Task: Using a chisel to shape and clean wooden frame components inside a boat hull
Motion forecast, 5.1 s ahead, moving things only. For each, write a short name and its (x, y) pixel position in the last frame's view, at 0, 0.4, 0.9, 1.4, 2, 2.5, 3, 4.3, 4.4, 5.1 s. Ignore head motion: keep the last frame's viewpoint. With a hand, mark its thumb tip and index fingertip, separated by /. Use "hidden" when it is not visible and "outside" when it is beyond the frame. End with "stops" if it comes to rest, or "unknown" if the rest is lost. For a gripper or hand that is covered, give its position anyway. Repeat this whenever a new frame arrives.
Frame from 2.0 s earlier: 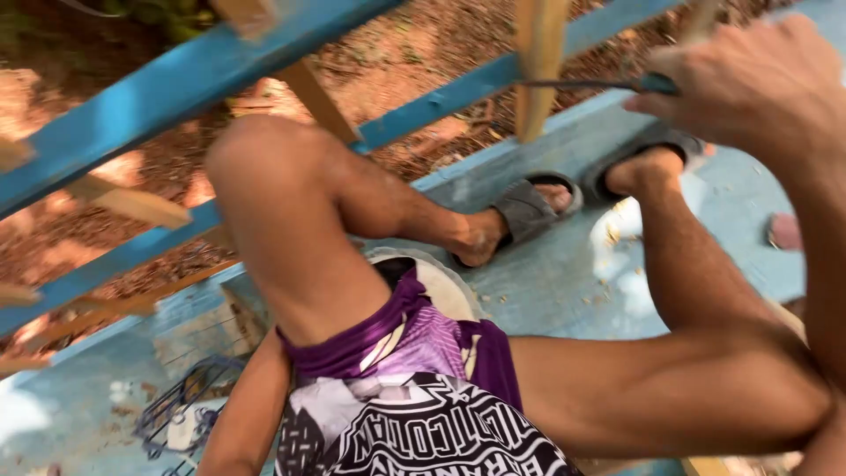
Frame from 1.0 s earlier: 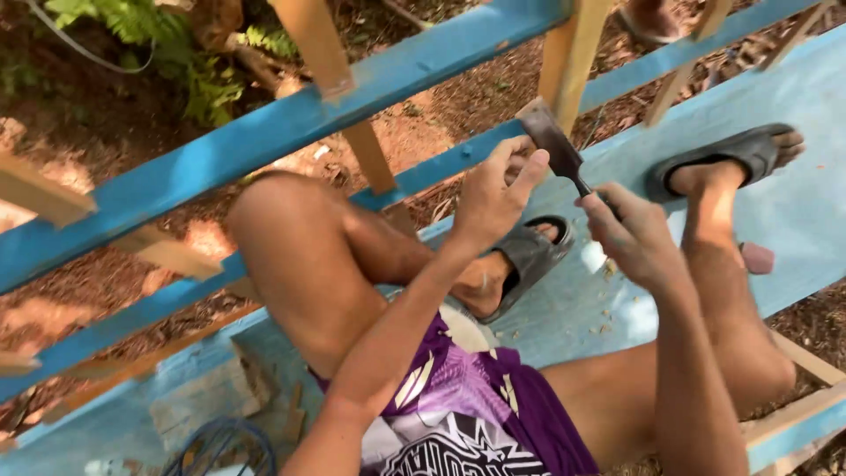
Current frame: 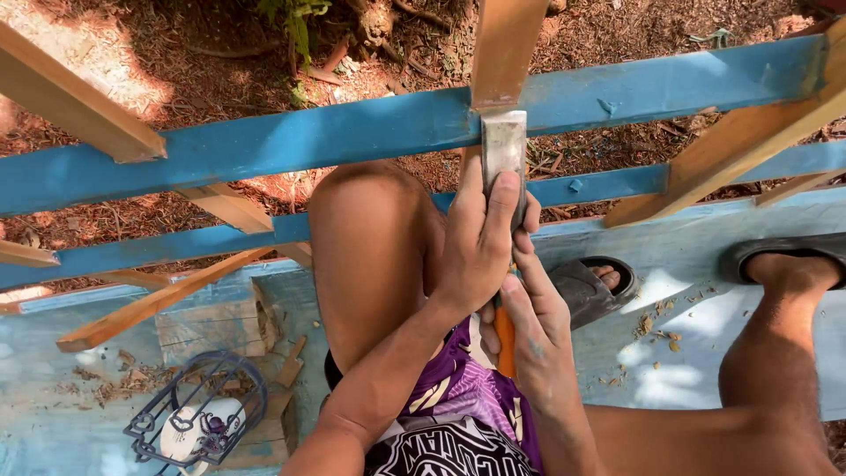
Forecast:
chisel with orange handle: (506, 251) (499, 245) (494, 238) (500, 250) (502, 253) (500, 238) (499, 239) hidden hidden (644, 306)
left hand: (506, 174)/(516, 188) (499, 163)/(510, 175) (497, 167)/(518, 175) (497, 167)/(524, 163) (502, 170)/(525, 166) (501, 168)/(525, 162) (505, 168)/(517, 176) unknown
right hand: (506, 279)/(498, 231) (505, 273)/(502, 224) (494, 260)/(486, 215) (500, 273)/(488, 224) (501, 273)/(488, 221) (502, 261)/(489, 215) (504, 257)/(495, 215) (376, 253)/(367, 222) (459, 226)/(452, 200) (629, 336)/(643, 314)

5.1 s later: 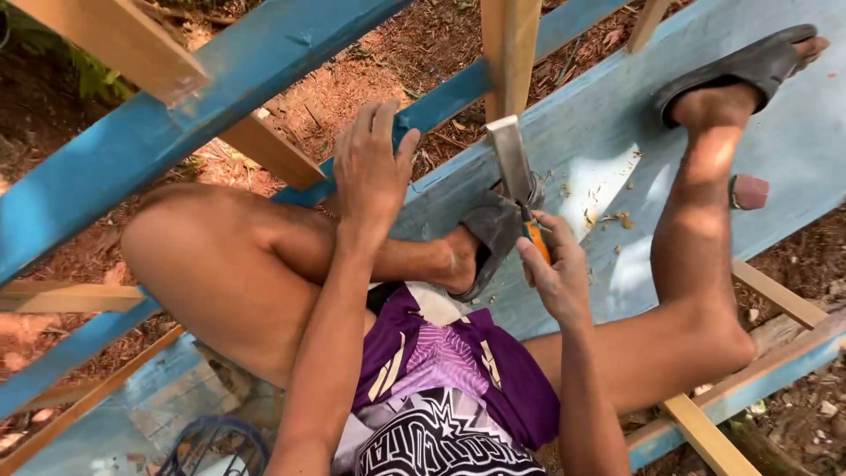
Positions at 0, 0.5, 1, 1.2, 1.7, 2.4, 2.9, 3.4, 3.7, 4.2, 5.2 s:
chisel with orange handle: (524, 208) (515, 209) (458, 204) (414, 208) (374, 226) stops
left hand: (412, 131)/(395, 106) (375, 69)/(336, 40) (364, 96)/(370, 84) (362, 155)/(353, 138) (377, 223)/(362, 172) (376, 224)/(362, 174) (373, 224)/(359, 179) (373, 223)/(361, 177) (373, 224)/(362, 177) (369, 227)/(364, 174) (364, 226)/(361, 171)
right hand: (522, 242)/(527, 215) (515, 240)/(518, 217) (447, 223)/(454, 212) (416, 226)/(405, 214) (387, 249)/(378, 241) (378, 250)/(371, 239) (374, 249)/(366, 238) stops

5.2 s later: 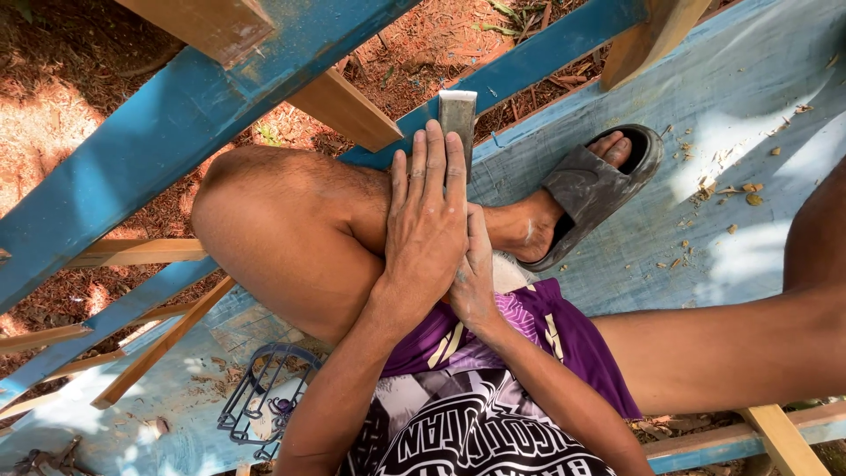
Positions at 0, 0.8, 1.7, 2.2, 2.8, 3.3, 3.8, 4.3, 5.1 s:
chisel with orange handle: (456, 196) (461, 187) (469, 179) (469, 181) (471, 178) (475, 175) (481, 170) (486, 167) (500, 153)
left hand: (448, 197)/(453, 132) (458, 184)/(467, 124) (480, 183)/(475, 115) (467, 182)/(477, 117) (471, 177)/(482, 114) (478, 177)/(484, 112) (487, 175)/(490, 105) (495, 170)/(496, 97) (498, 151)/(509, 89)
right hand: (454, 232)/(441, 211) (458, 221)/(447, 208) (456, 217)/(448, 202) (459, 215)/(450, 201) (465, 212)/(456, 196) (463, 212)/(456, 195) (464, 204)/(456, 189) (468, 198)/(458, 187) (490, 195)/(501, 151)

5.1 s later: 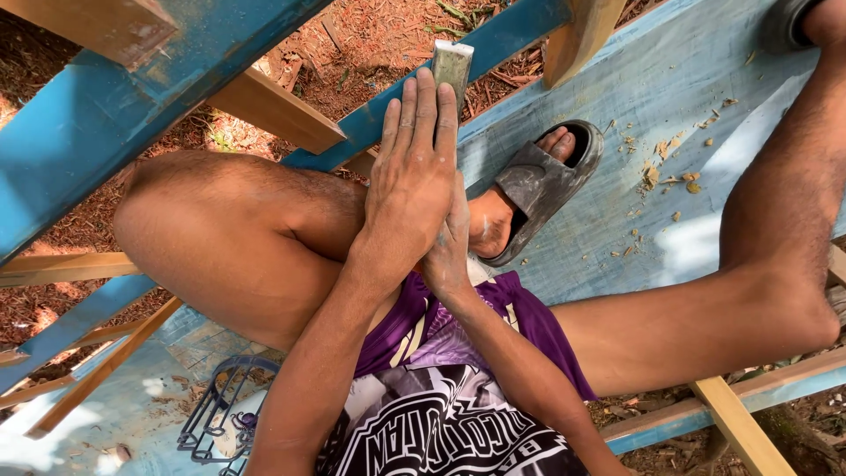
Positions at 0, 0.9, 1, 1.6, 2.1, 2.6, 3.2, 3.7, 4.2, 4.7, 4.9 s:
chisel with orange handle: (442, 151) (454, 138) (456, 136) (461, 127) (472, 118) (486, 127) (480, 159) (550, 182) (559, 193) (529, 158) (462, 188)
left hand: (441, 148)/(445, 87) (457, 138)/(465, 74) (458, 138)/(466, 73) (463, 128)/(474, 63) (478, 113)/(491, 50) (492, 113)/(508, 50) (492, 137)/(487, 67) (517, 67)/(541, 4) (422, 136)/(422, 74) (488, 165)/(473, 108) (429, 132)/(454, 142)
right hand: (433, 192)/(444, 149) (446, 178)/(444, 145) (447, 178)/(447, 141) (455, 174)/(458, 135) (465, 161)/(467, 128) (477, 157)/(467, 146) (473, 177)/(467, 137) (544, 183)/(530, 191) (562, 179)/(547, 195) (523, 113)/(506, 122) (440, 147)/(434, 166)

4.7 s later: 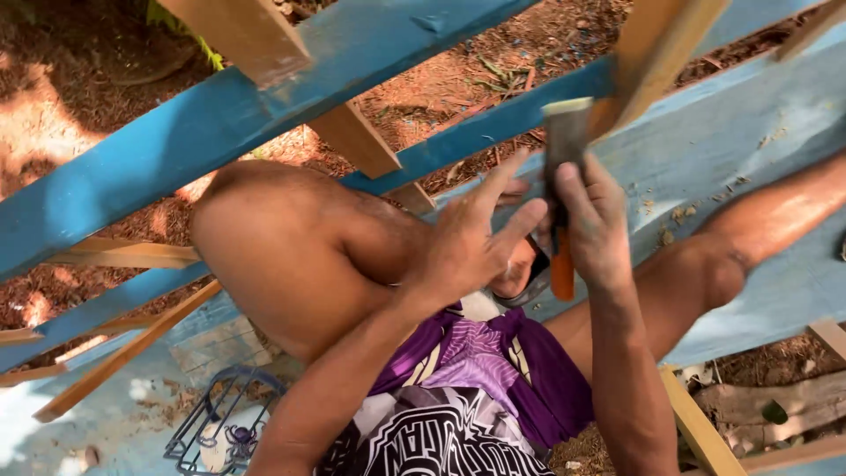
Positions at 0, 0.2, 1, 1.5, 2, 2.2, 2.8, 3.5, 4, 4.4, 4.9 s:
chisel with orange handle: (564, 205) (497, 225) (475, 228) (476, 230) (473, 229) (473, 228) (472, 226) stops
left hand: (532, 206)/(520, 155) (473, 171)/(492, 182) (444, 167)/(463, 178) (444, 168)/(461, 174) (446, 170)/(461, 172) (448, 168)/(462, 172) (453, 168)/(463, 171) (459, 168)/(465, 172) (462, 167)/(466, 171) stops
right hand: (564, 164)/(546, 170) (482, 185)/(472, 202) (459, 188)/(455, 210) (459, 189)/(455, 209) (456, 185)/(450, 207) (456, 186)/(451, 207) (455, 185)/(451, 208) (453, 184)/(451, 207) stops

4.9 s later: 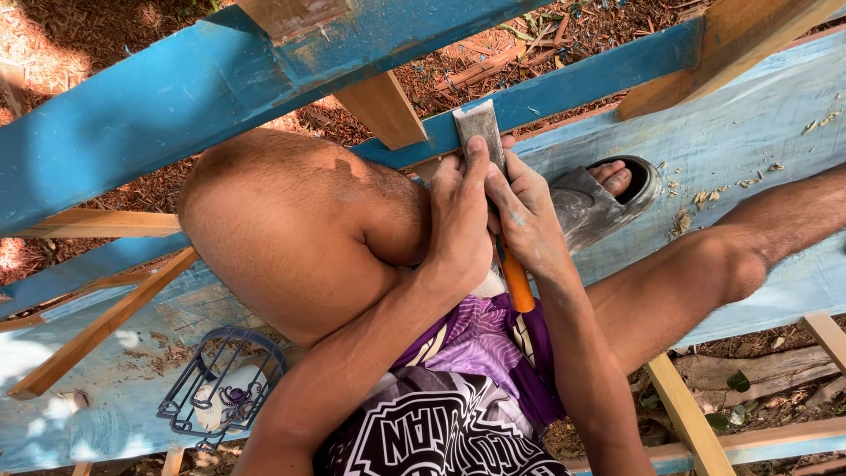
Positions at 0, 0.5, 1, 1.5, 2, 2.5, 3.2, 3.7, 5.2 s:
chisel with orange handle: (498, 209) (499, 207) (499, 208) (525, 211) (578, 263) (653, 299) (624, 244) (564, 212) (425, 159)
left hand: (509, 150)/(499, 145) (515, 149)/(501, 144) (522, 151)/(503, 142) (535, 158)/(510, 140) (604, 227)/(605, 219) (587, 210)/(598, 204) (516, 247)/(507, 216) (505, 270)/(508, 238) (410, 192)/(376, 170)
right hand: (489, 161)/(481, 184) (489, 162)/(482, 184) (489, 162)/(481, 184) (540, 173)/(522, 179) (573, 264)/(562, 287) (664, 257)/(648, 260) (652, 183)/(611, 199) (638, 170)/(588, 175) (505, 139)/(496, 149)

